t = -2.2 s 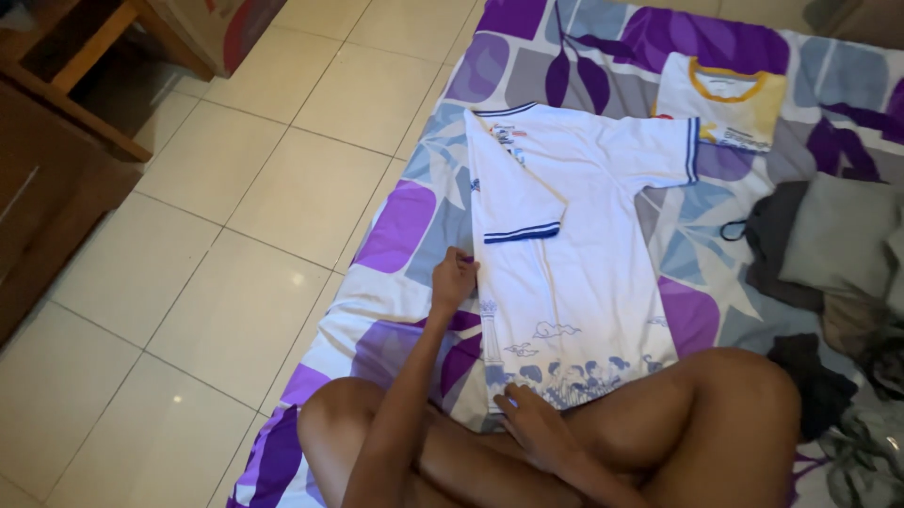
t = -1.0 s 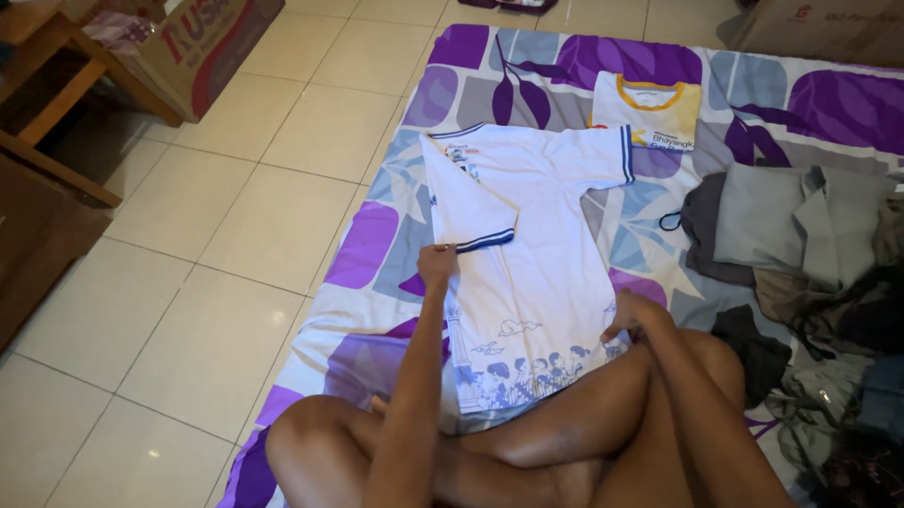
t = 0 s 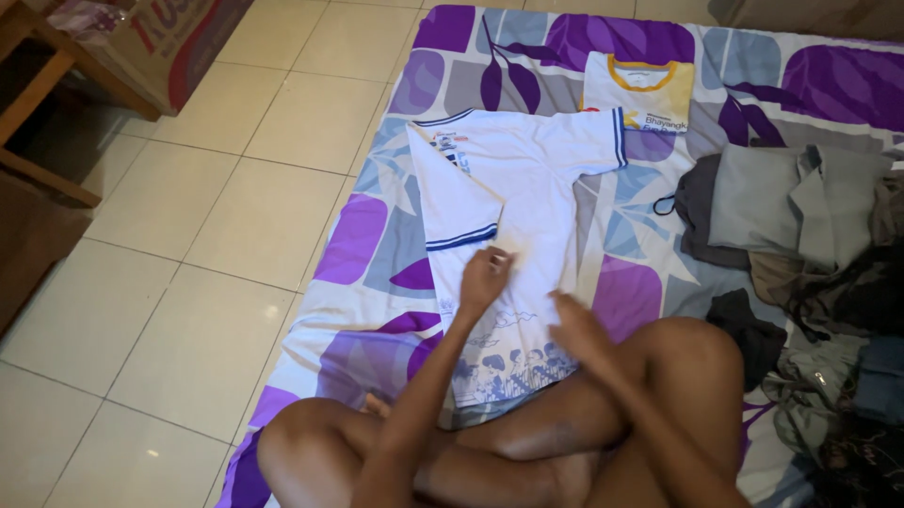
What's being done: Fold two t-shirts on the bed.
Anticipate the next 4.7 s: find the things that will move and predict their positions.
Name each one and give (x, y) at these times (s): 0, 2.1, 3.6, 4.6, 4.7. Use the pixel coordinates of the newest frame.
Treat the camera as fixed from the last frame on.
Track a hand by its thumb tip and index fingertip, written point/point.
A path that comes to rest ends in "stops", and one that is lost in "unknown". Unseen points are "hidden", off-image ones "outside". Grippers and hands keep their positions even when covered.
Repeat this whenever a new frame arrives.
white t-shirt with navy trim: (508, 254) (479, 233) stops
left hand: (513, 258)/(501, 255) (518, 384)/(513, 378) (451, 197)/(433, 207) (427, 191)/(424, 192) (425, 188)/(423, 189)
right hand: (551, 327)/(551, 297) (442, 127)/(440, 122) (493, 180)/(498, 175) (467, 138)/(474, 128) (468, 135)/(466, 130)

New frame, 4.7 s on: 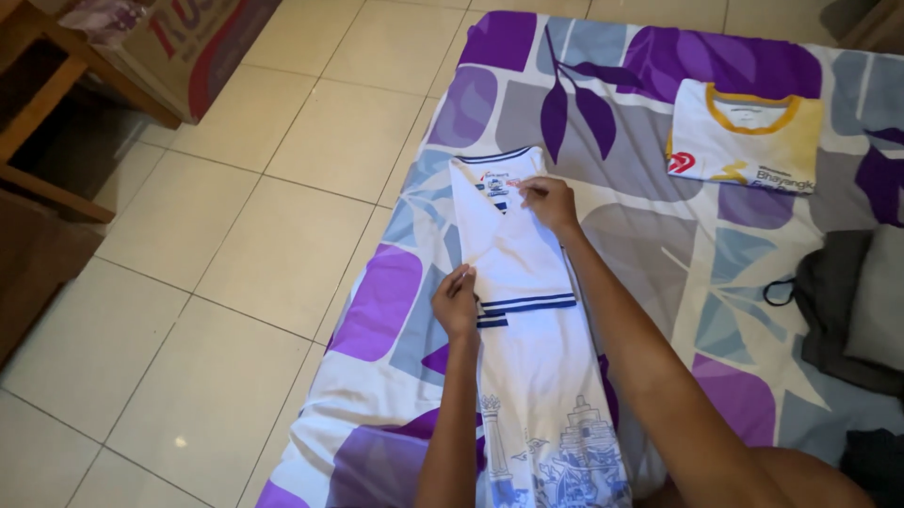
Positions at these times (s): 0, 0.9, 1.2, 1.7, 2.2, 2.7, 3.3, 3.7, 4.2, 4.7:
white t-shirt with navy trim: (530, 322) (530, 315) (531, 311) (531, 308) (527, 318) (524, 320) (535, 346) (537, 369) (539, 362) (541, 374)
left hand: (472, 270)/(469, 267) (490, 284)/(475, 268) (489, 285)/(478, 266) (495, 288)/(465, 264) (470, 274)/(464, 268) (473, 254)/(462, 260) (537, 409)/(526, 370) outside/(566, 482) outside/(535, 492) outside
right hand: (525, 192)/(523, 184) (526, 174)/(526, 159) (528, 179)/(536, 148) (531, 202)/(549, 158) (546, 213)/(550, 196) (519, 204)/(518, 193) (559, 385)/(564, 342) (588, 507)/(592, 434) outside/(609, 475) (619, 478)/(615, 456)

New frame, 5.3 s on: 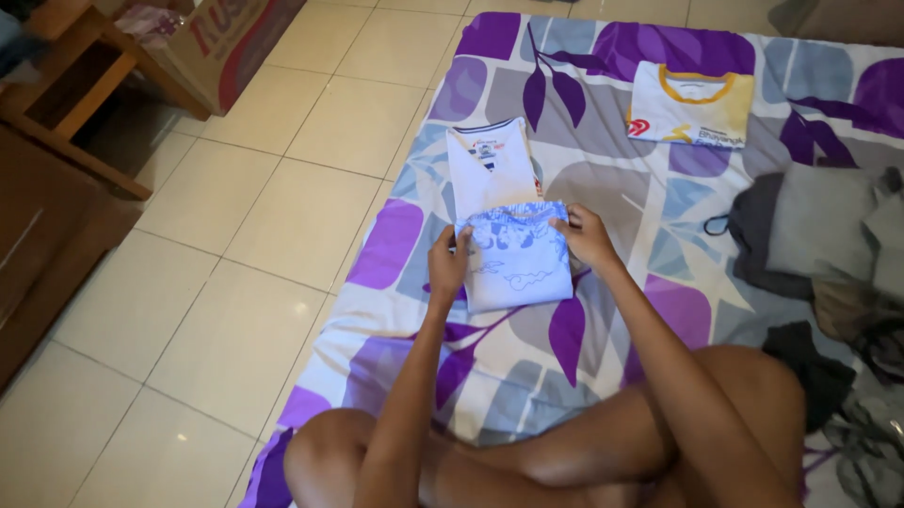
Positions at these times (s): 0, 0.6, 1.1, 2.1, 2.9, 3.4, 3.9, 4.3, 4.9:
white t-shirt with navy trim: (506, 223) (501, 208) (503, 206) (496, 197) (498, 204) (504, 216) (507, 216) (505, 219) (511, 256)
left hand: (468, 229)/(466, 235) (458, 219)/(450, 216) (461, 201)/(452, 206) (499, 229)/(491, 202) (479, 251)/(470, 225) (488, 301)/(462, 283) (483, 311)/(483, 298) (471, 310)/(471, 306) (477, 359)/(478, 349)
right hand: (552, 221)/(554, 217) (547, 209)/(550, 208) (540, 190)/(532, 195) (504, 232)/(509, 202) (514, 240)/(520, 213) (545, 306)/(544, 275) (558, 303)/(555, 300) (555, 302)/(551, 297) (566, 349)/(561, 347)

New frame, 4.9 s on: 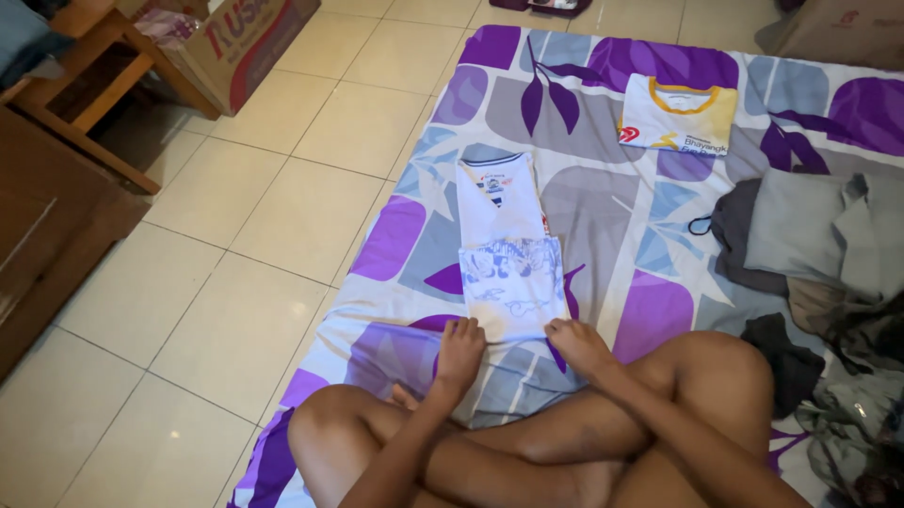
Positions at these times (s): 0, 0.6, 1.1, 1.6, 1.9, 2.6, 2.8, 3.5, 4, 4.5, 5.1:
white t-shirt with navy trim: (508, 248) (513, 289) (517, 300) (510, 241) (507, 241) (502, 238) (505, 239) (504, 237) (506, 250) (511, 256) (514, 249)
left hand: (474, 344)/(475, 336) (476, 393)/(477, 386) (463, 382)/(472, 372) (461, 201)/(456, 203) (458, 196)/(454, 196) (497, 221)/(483, 201) (491, 221)/(480, 202) (486, 268)/(478, 241) (458, 282)/(456, 280) (457, 295)/(453, 288) (501, 303)/(499, 262)
right hand: (558, 338)/(554, 336) (569, 384)/(564, 383) (600, 378)/(582, 361) (548, 192)/(542, 185) (535, 192)/(533, 187) (500, 229)/(508, 199) (509, 223)/(521, 197) (509, 297)/(512, 244) (554, 269)/(561, 268) (560, 282)/(569, 276) (523, 288)/(508, 260)

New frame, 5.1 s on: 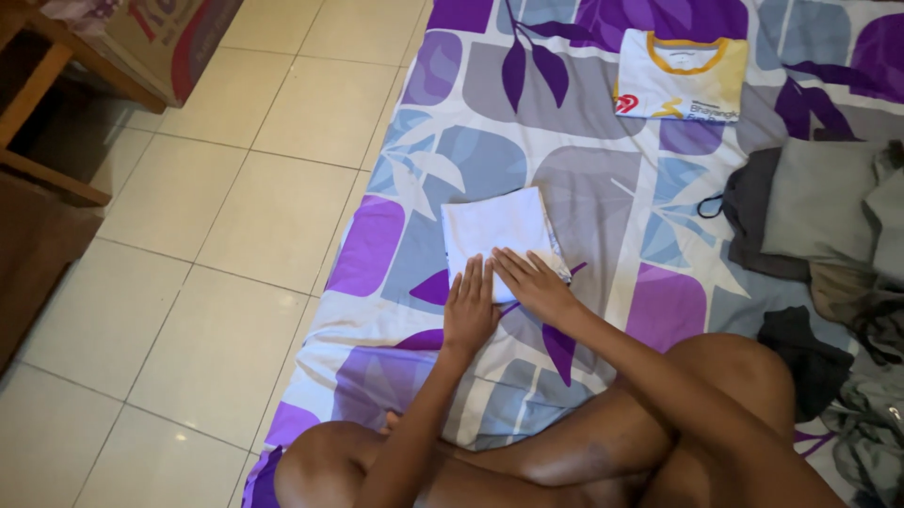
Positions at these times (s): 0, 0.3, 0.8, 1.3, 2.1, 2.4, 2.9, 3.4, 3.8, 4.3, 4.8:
white t-shirt with navy trim: (501, 244) (496, 237) (499, 196) (538, 265) (527, 292) (533, 283) (532, 278) (530, 280) (529, 280) (531, 276) (655, 31)
left hand: (492, 304)/(486, 261) (479, 286)/(485, 249) (503, 107)/(520, 96) (530, 347)/(502, 344) (480, 340)/(466, 331) (485, 248)/(470, 225) (478, 232)/(470, 227) (468, 244)/(459, 240) (511, 322)/(476, 316) (504, 323)/(494, 323) (566, 330)/(561, 333)
right hand: (515, 288)/(496, 258) (515, 274)/(494, 248) (511, 185)/(502, 159) (570, 312)/(556, 307) (579, 316)/(615, 306) (576, 229)/(583, 203) (563, 224)/(569, 215) (559, 224)/(576, 219) (555, 301)/(562, 287) (543, 301)/(543, 295) outside

